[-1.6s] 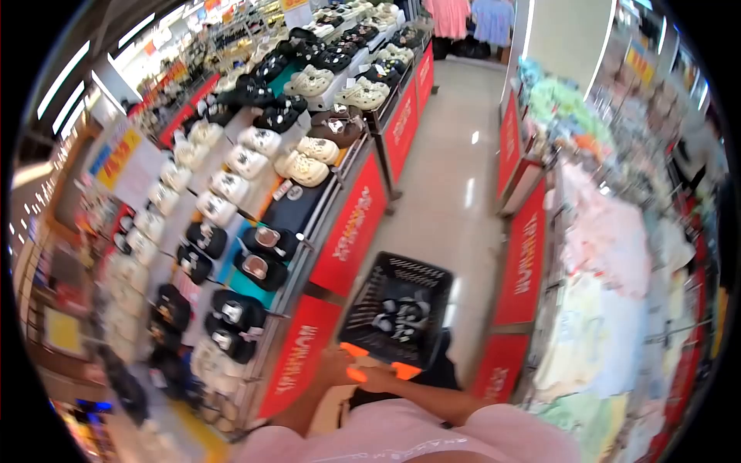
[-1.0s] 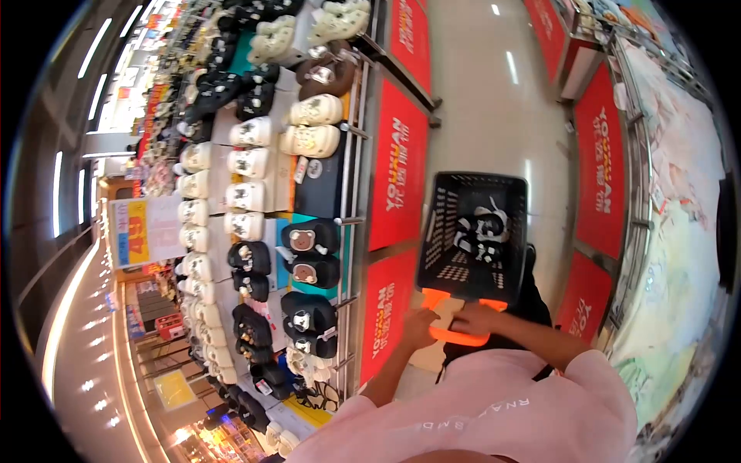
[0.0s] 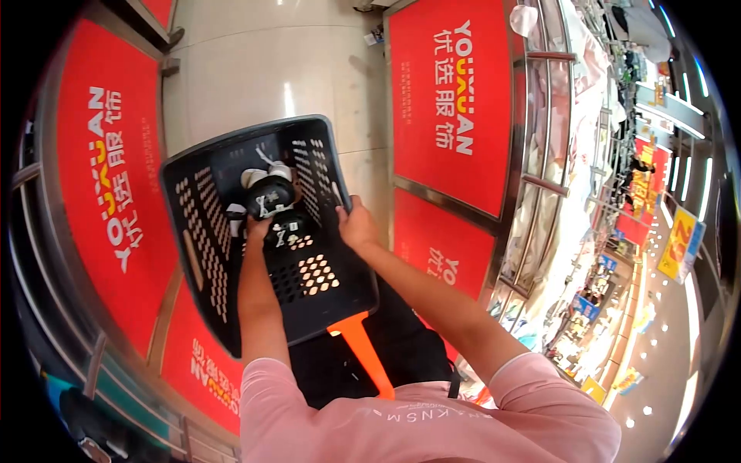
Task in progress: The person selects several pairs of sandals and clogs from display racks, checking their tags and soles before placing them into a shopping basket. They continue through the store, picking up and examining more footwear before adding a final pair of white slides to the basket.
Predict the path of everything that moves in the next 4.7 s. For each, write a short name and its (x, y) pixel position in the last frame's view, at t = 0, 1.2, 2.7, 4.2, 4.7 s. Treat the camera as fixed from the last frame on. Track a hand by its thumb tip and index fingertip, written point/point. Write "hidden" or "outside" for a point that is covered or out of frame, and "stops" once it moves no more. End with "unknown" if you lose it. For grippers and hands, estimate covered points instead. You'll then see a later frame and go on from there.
black shopping basket with orange handle: (269, 231) (246, 282) stops
pair of black clogs with white charms: (273, 208) (366, 295) (472, 387) hidden hidden
left hand: (272, 216)/(254, 206) (451, 434)/(449, 420) outside unknown
right hand: (340, 207)/(351, 201) (414, 311)/(367, 340) (610, 433)/(542, 455) unknown

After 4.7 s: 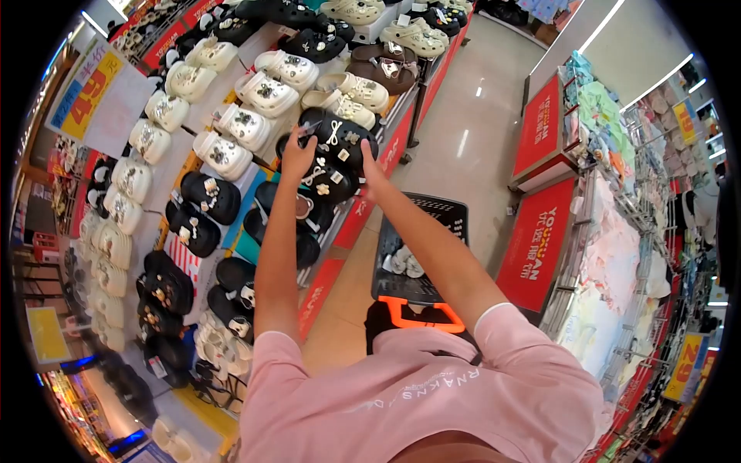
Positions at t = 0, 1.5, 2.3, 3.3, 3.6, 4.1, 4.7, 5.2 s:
black shopping basket with orange handle: (419, 252) (432, 240) (442, 227) (485, 179) (494, 167) (500, 137) (510, 99) (522, 78)
left hand: (315, 138)/(305, 130) (411, 249)/(408, 237) (413, 256)/(406, 259) (457, 192)/(451, 193) (467, 179)/(458, 181) (483, 150)/(474, 154) (509, 107)/(501, 113) (520, 84)/(513, 89)
right hand: (366, 140)/(363, 159) (445, 298)/(448, 304) (423, 286)/(433, 288) (477, 223)/(477, 222) (490, 204)/(489, 204) (502, 169)/(503, 172) (523, 126)/(524, 128) (536, 97)/(535, 98)

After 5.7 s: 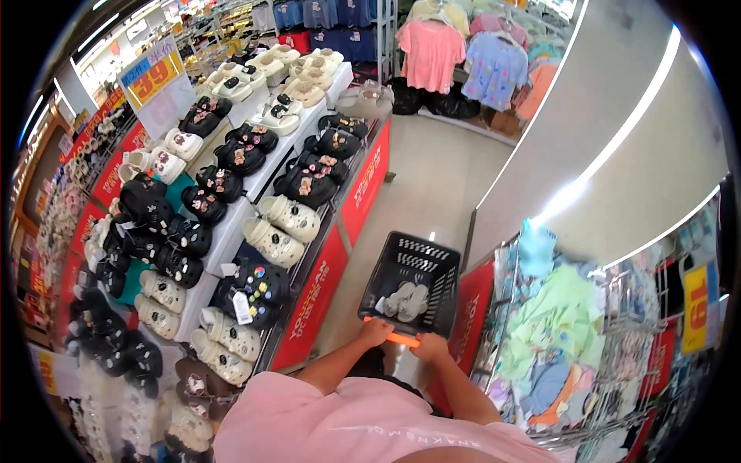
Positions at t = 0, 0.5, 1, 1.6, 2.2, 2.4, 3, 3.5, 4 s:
black shopping basket with orange handle: (411, 284) (425, 244) (436, 212) (442, 185) stops
left hand: (392, 327)/(386, 327) (411, 267)/(402, 274) (425, 221)/(419, 226) (375, 94)/(370, 86) (381, 81)/(374, 77) (386, 85)/(381, 86) (381, 90)/(381, 91) (370, 82)/(363, 88) (364, 80)/(364, 88)
right hand: (413, 349)/(417, 343) (426, 290)/(432, 285) (445, 234)/(448, 234) (455, 196)/(457, 196) (440, 158)/(446, 160) (413, 113)/(414, 119) (391, 98)/(394, 96) (391, 103)/(393, 102) (373, 85)/(373, 77)

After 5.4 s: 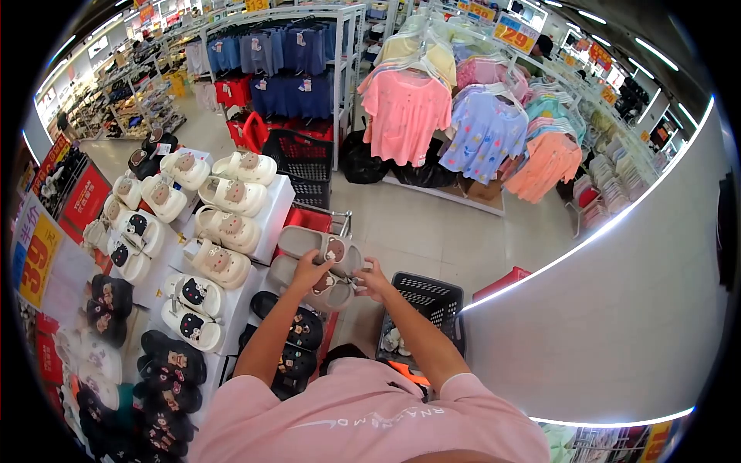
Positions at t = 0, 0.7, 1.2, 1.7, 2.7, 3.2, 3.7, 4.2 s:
pair of grey slides with brown bear faces: (316, 267) (384, 306) (385, 299) (475, 300) (505, 330) (445, 289) (457, 275) (420, 336)
left hand: (332, 263)/(322, 258) (350, 268)/(364, 276) (346, 283)/(351, 297) (455, 323)/(438, 319) (469, 329)/(466, 335) (434, 310)/(434, 314) (442, 304)/(438, 305) (429, 359)/(422, 362)
right hand: (353, 271)/(363, 260) (451, 294)/(434, 281) (451, 303)/(448, 288) (458, 332)/(447, 317) (477, 356)/(482, 351) (460, 331)/(467, 330) (441, 360)/(442, 362) (443, 348)/(443, 354)

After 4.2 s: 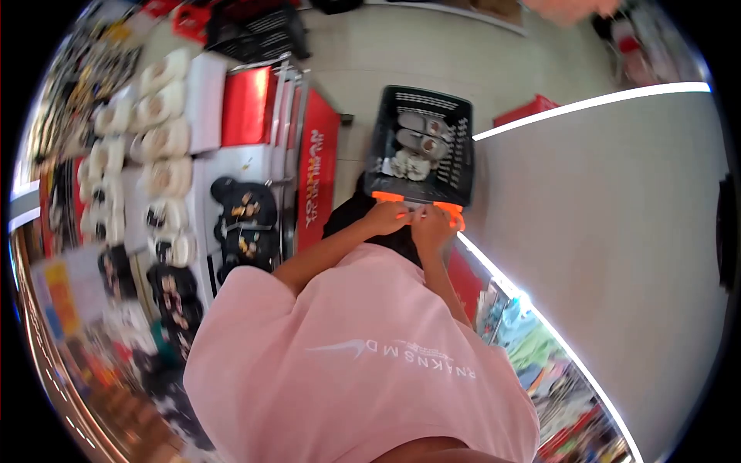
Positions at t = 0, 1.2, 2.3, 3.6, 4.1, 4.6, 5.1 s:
black shopping basket with orange handle: (421, 147) (396, 131) (387, 176) (372, 232) (372, 231) (368, 213) (368, 213)
left hand: (411, 217)/(404, 219) (465, 206)/(458, 184) (481, 139)/(455, 129) (409, 177)/(412, 185) (410, 178)/(409, 185) (301, 149)/(303, 156) (161, 79)/(136, 96)
right hand: (425, 206)/(426, 212) (451, 166)/(463, 172) (431, 117)/(430, 115) (385, 181)/(372, 183) (324, 76)/(313, 75) (156, 66)/(146, 60) (158, 69)/(153, 65)

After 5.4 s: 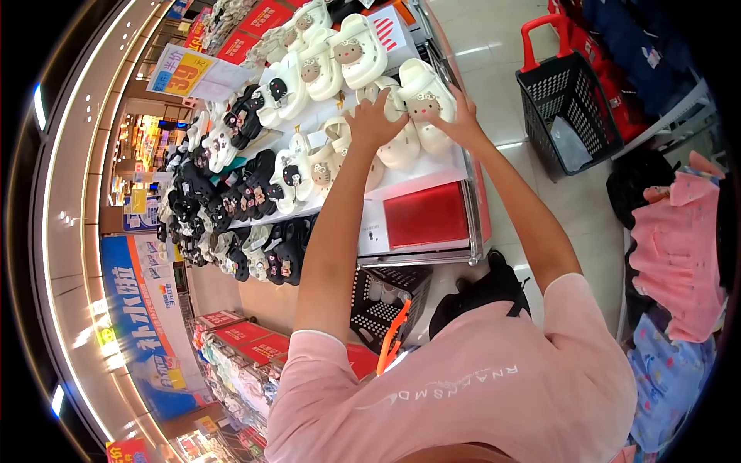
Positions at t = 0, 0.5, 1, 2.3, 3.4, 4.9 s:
pair of white clogs with Hello Kitty faces: (411, 116) (429, 130) (428, 151) (421, 153) (424, 156) (434, 179)
left hand: (407, 121)/(384, 94) (400, 127)/(384, 114) (389, 126)/(386, 130) (392, 137)/(374, 119) (401, 115)/(402, 120) (419, 207)/(410, 183)
right hand: (426, 121)/(449, 85) (470, 125)/(488, 109) (456, 170)/(480, 151) (447, 172)/(473, 156) (462, 173)/(483, 160) (454, 242)/(481, 206)

